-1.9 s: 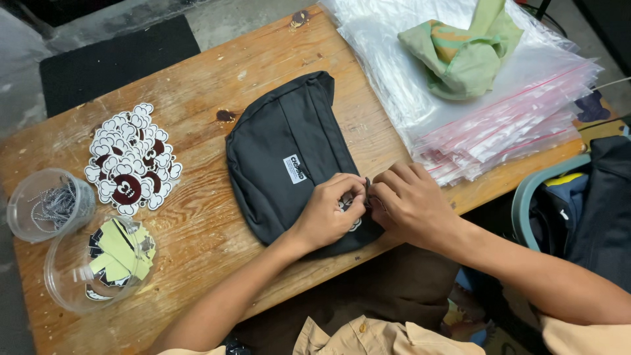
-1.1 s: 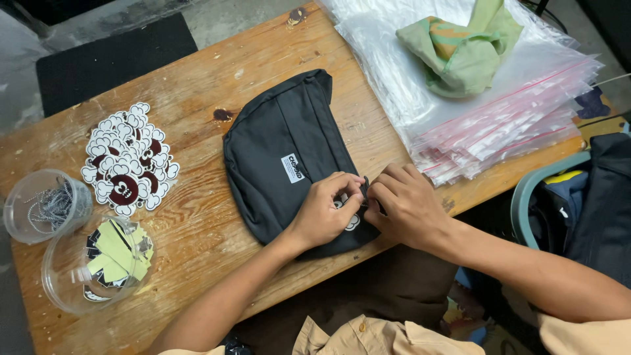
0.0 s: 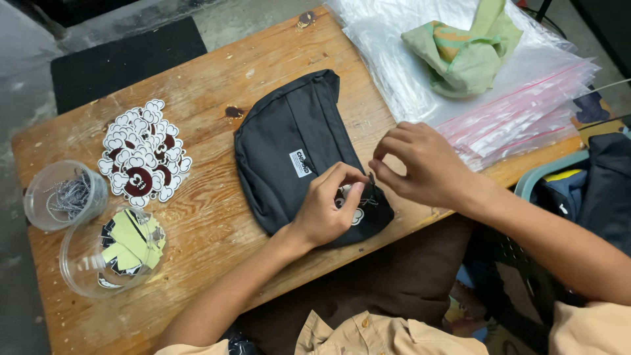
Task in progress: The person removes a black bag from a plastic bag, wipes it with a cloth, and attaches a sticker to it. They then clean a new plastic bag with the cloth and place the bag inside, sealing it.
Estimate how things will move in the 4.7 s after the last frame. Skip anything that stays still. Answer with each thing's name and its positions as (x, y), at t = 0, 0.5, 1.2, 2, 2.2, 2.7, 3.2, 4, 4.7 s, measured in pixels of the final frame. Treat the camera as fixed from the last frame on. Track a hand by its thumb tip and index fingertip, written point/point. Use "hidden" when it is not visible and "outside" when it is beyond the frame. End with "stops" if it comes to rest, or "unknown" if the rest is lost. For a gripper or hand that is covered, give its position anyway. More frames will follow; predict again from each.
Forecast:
black fabric pouch: (303, 158) (304, 166) (429, 194) outside outside stops
skull and crossbones tag: (346, 200) (336, 205) (317, 184) (608, 222) (628, 220) stops
green cloth: (463, 54) (463, 54) (463, 54) (463, 54) (463, 54) (453, 45) (495, 32) (516, 50) (523, 43)
left hand: (361, 183)/(366, 183) (357, 247)/(366, 249) (260, 202)/(250, 197) (602, 205)/(591, 191) (540, 179)/(543, 174) (432, 128)/(445, 107) (433, 97)/(431, 102) (447, 125)/(451, 115) (417, 106)/(427, 109)
right hand: (372, 161)/(378, 162) (297, 99)/(290, 74) (511, 149)/(550, 171) outside outside (452, 69)/(459, 44) (523, 36)/(531, 23) (545, 60)/(562, 48) (551, 53)/(566, 43)

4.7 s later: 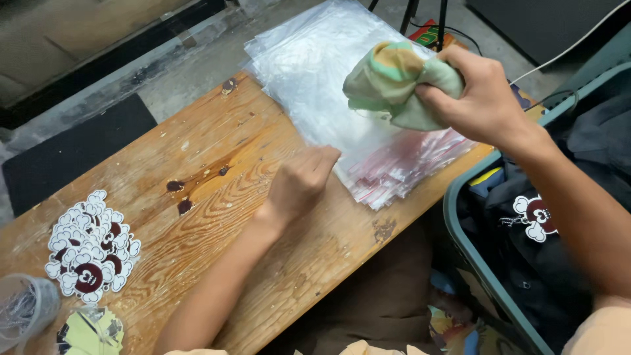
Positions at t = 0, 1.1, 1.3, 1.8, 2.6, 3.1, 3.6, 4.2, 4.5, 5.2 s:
green cloth: (399, 85) (215, 244) (239, 328) (215, 246) (226, 219) (216, 215) (209, 229) (197, 242) (209, 181) (182, 209)
clear plastic zip bag: (350, 104) (217, 219) (229, 213) (221, 221) (245, 225) (247, 226) (238, 222) (234, 225) (237, 227) (239, 227)
left hand: (326, 156)/(335, 157) (183, 264)/(166, 235) (207, 265)/(182, 234) (251, 313)/(173, 260) (257, 323)/(219, 260) (256, 325)/(221, 260) (258, 324)/(208, 267) (236, 303)/(204, 271) (241, 303)/(201, 261) (240, 302)/(210, 267)
right hand: (421, 91)/(430, 80) (219, 290)/(197, 279) (250, 346)/(226, 351) (201, 267)/(176, 262) (157, 206)/(193, 195) (146, 173)/(147, 172) (210, 254)/(181, 247) (204, 260)/(166, 238) (210, 193)/(199, 179) (182, 215)/(171, 206)

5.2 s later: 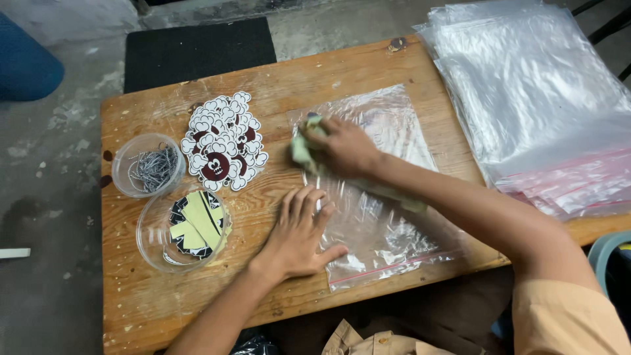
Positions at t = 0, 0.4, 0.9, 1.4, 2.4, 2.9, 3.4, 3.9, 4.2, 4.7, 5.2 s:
green cloth: (314, 143) (367, 133) (427, 110) (382, 180) (325, 172) (333, 231) (327, 155) (334, 172) (391, 114) (433, 181) (578, 129)
left hand: (348, 251)/(331, 208) (348, 248)/(329, 208) (347, 247)/(327, 210) (345, 267)/(330, 210) (303, 204)/(305, 178) (308, 241)/(309, 190) (340, 255)/(308, 179) (337, 256)/(340, 213) (338, 256)/(343, 221) (338, 255)/(340, 219) (340, 245)/(346, 230)
right hand: (314, 149)/(308, 135) (379, 141)/(370, 119) (423, 139)/(426, 113) (398, 213)/(390, 187) (318, 219)/(312, 199) (352, 234)/(329, 217) (292, 151)/(293, 140) (342, 203)/(332, 181) (401, 142)/(399, 119) (441, 229)/(425, 192) outside

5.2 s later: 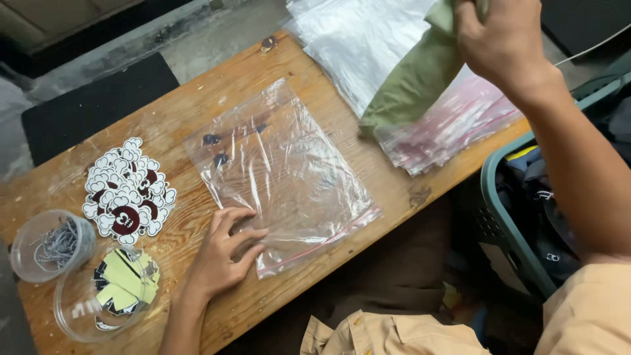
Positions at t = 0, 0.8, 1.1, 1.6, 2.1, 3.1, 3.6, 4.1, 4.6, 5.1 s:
green cloth: (419, 74) (408, 61) (408, 61) (408, 61) (384, 73) (234, 256) (205, 166) (214, 198) (258, 82) (249, 192)
clear plastic zip bag: (283, 177) (270, 184) (283, 196) (281, 191) (283, 186) (280, 179) (282, 181) (277, 180) stops
left hand: (266, 250)/(267, 235) (157, 171)/(174, 177) (212, 186)/(189, 173) (249, 197)/(235, 170) (229, 203)/(226, 176) (233, 237)/(217, 186) (271, 266)/(204, 199) (262, 263)/(222, 197) (266, 262)/(223, 197) (271, 264)/(224, 195)
right hand: (451, 15)/outside (331, 108)/(325, 143) (315, 147)/(319, 139) (392, 96)/(412, 20) (404, 66)/(422, 58) (279, 236)/(257, 228) (221, 182)/(194, 171) (257, 212)/(218, 191) (262, 107)/(260, 97) (268, 220)/(253, 207)

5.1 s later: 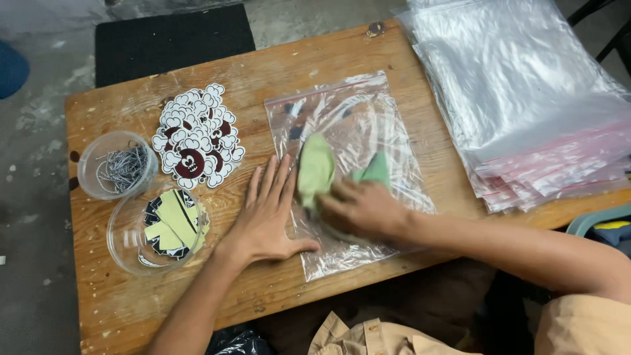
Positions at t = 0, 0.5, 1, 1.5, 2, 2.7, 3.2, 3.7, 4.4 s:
green cloth: (330, 176) (349, 174) (422, 175) (314, 189) (333, 264) (292, 88) (564, 97) (554, 108) (554, 108)
clear plastic zip bag: (351, 173) (348, 171) (342, 173) (350, 172) (348, 165) (354, 174) (362, 173) (375, 129) (350, 147)
left hand: (325, 253)/(296, 170) (325, 255)/(304, 171) (324, 258)/(307, 176) (278, 195)/(292, 157) (291, 211)/(281, 152) (320, 246)/(308, 172) (329, 233)/(338, 213) (301, 159)/(310, 166) (360, 242)/(349, 221)
right hand: (330, 208)/(320, 190) (351, 214)/(338, 189) (408, 211)/(408, 195) (318, 200)/(311, 181) (332, 278)/(326, 268) (284, 72)/(298, 80) (571, 74)/(590, 56) (575, 167)/(451, 148) (403, 156)/(410, 144)

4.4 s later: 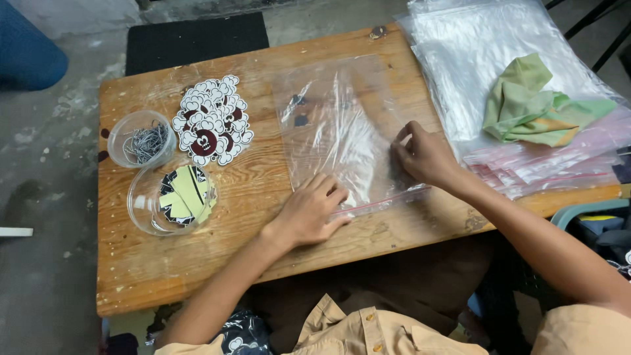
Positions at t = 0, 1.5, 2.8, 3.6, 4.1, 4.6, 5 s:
black fabric pouch: outside outside outside (383, 209) (362, 194) (412, 202) (442, 238)
skull and crossbones tag: outside outside outside (341, 158) (333, 140) hidden hidden
clear plastic zip bag: (347, 136) (344, 129) (344, 129) (344, 129) (344, 129) (335, 143) (339, 139)
left hand: (350, 221)/(342, 202) (376, 239)/(365, 208) outside/(626, 195) (337, 163)/(326, 146) (342, 157)/(342, 152) (353, 200)/(346, 196) (344, 215)/(344, 208)
right hand: (396, 146)/(403, 136) (455, 233)/(466, 222) outside (413, 186)/(409, 175) (365, 207)/(361, 157) (417, 198)/(414, 158) (441, 238)/(431, 201)

